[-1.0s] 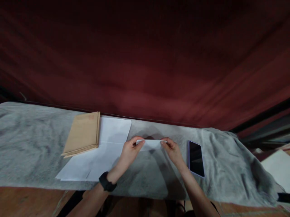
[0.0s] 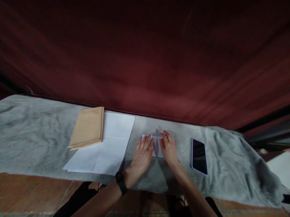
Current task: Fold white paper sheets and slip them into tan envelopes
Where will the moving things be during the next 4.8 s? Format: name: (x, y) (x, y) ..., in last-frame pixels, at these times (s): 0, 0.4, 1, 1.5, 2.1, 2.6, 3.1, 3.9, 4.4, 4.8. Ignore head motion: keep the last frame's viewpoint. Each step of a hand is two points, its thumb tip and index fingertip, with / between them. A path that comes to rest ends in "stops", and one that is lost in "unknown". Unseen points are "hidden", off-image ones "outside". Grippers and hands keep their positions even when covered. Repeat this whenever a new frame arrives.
left hand: (150, 150)/(152, 141) (150, 153)/(151, 140) (154, 153)/(150, 140) (151, 153)/(153, 141) (153, 152)/(153, 141) (153, 149)/(156, 139) (149, 146)/(147, 136) (154, 154)/(156, 143) (155, 155)/(156, 143) (156, 155)/(156, 143)
right hand: (161, 140)/(159, 134) (154, 148)/(154, 138) (162, 150)/(165, 139) (155, 153)/(155, 142) (161, 151)/(163, 141) (155, 149)/(156, 139) (160, 149)/(163, 140) (158, 152)/(158, 142) (162, 151)/(165, 141) (161, 151)/(164, 140)

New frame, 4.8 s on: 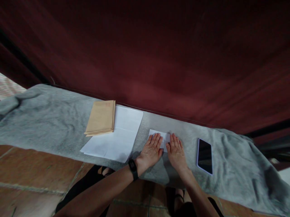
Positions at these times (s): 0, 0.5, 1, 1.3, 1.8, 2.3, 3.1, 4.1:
left hand: (162, 150)/(162, 139) (161, 150)/(162, 139) (161, 151)/(161, 139) (162, 151)/(162, 139) (161, 151)/(162, 139) (162, 150)/(161, 138) (154, 138)/(155, 131) (152, 134)/(154, 134)

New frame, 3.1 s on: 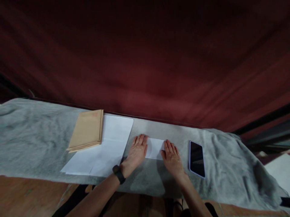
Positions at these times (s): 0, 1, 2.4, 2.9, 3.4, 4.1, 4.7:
folded white paper: (154, 148) (151, 150) (150, 146) (155, 138) (156, 145) (155, 145) (155, 147)
left hand: (146, 145)/(147, 138) (143, 141)/(145, 142) (143, 138)/(141, 138) (144, 135)/(144, 136) (143, 148)/(147, 150) (152, 152)/(153, 143) (155, 155)/(151, 141)
right hand: (163, 152)/(165, 143) (163, 151)/(164, 142) (162, 147)/(160, 142) (166, 142)/(163, 141) (169, 143)/(165, 141) (155, 153)/(152, 143) (161, 153)/(162, 143)

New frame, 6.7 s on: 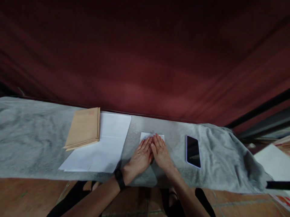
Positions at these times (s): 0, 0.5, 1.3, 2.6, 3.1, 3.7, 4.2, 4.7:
left hand: (151, 154)/(153, 142) (155, 161)/(155, 147) (144, 149)/(143, 138) (143, 144)/(142, 134) (148, 154)/(151, 145) (140, 149)/(147, 144) (143, 141)/(145, 141) unknown
right hand: (153, 146)/(154, 137) (155, 148)/(155, 139) (162, 146)/(165, 138) (163, 144)/(166, 136) (156, 149)/(156, 140) (160, 155)/(158, 141) (162, 147)/(158, 141) (162, 142)/(160, 143)

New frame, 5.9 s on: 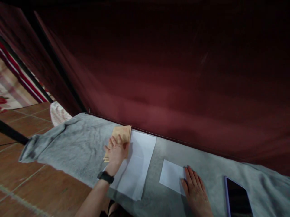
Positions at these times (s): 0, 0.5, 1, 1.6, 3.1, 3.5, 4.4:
folded white paper: (174, 177) (174, 177) (174, 177) (174, 177) (174, 177) (178, 177) (196, 162)
tan envelope: (119, 139) (120, 137) (161, 149) (173, 156) (169, 168) (153, 155) (152, 157)
left hand: (128, 144)/(121, 136) (116, 138)/(113, 135) (162, 161)/(159, 157) (174, 175)/(170, 180) (171, 182)/(181, 162) (153, 165)/(160, 144) (149, 169)/(158, 148)
right hand: (184, 184)/(183, 171) (183, 181)/(185, 168) (178, 169)/(175, 161) (190, 170)/(188, 169) (194, 172)/(188, 174) (190, 177)/(193, 178) (203, 168)/(203, 166)

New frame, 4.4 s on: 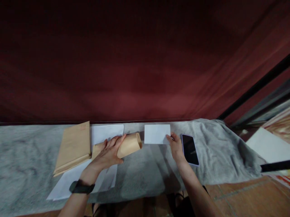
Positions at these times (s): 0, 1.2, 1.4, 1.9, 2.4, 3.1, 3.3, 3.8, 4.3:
folded white paper: (157, 134) (154, 140) (155, 140) (154, 143) hidden hidden hidden hidden hidden
tan envelope: (119, 146) (121, 144) (122, 144) (132, 147) (133, 147) (142, 134) (146, 132) (142, 138) (146, 144)
left hand: (120, 158)/(125, 135) (125, 152)/(129, 134) (125, 153)/(131, 134) (136, 158)/(141, 138) (137, 157)/(141, 137) (134, 141)/(132, 138) (143, 147)/(141, 147) (139, 157)/(139, 149) (137, 164)/(137, 147)
right hand: (165, 136)/(166, 135) (163, 142)/(161, 143) (162, 140)/(162, 142) (151, 146)/(150, 149) (152, 147)/(153, 141) (158, 142)/(157, 141) (155, 145)/(155, 141) (158, 149)/(156, 142) (154, 152)/(154, 145)

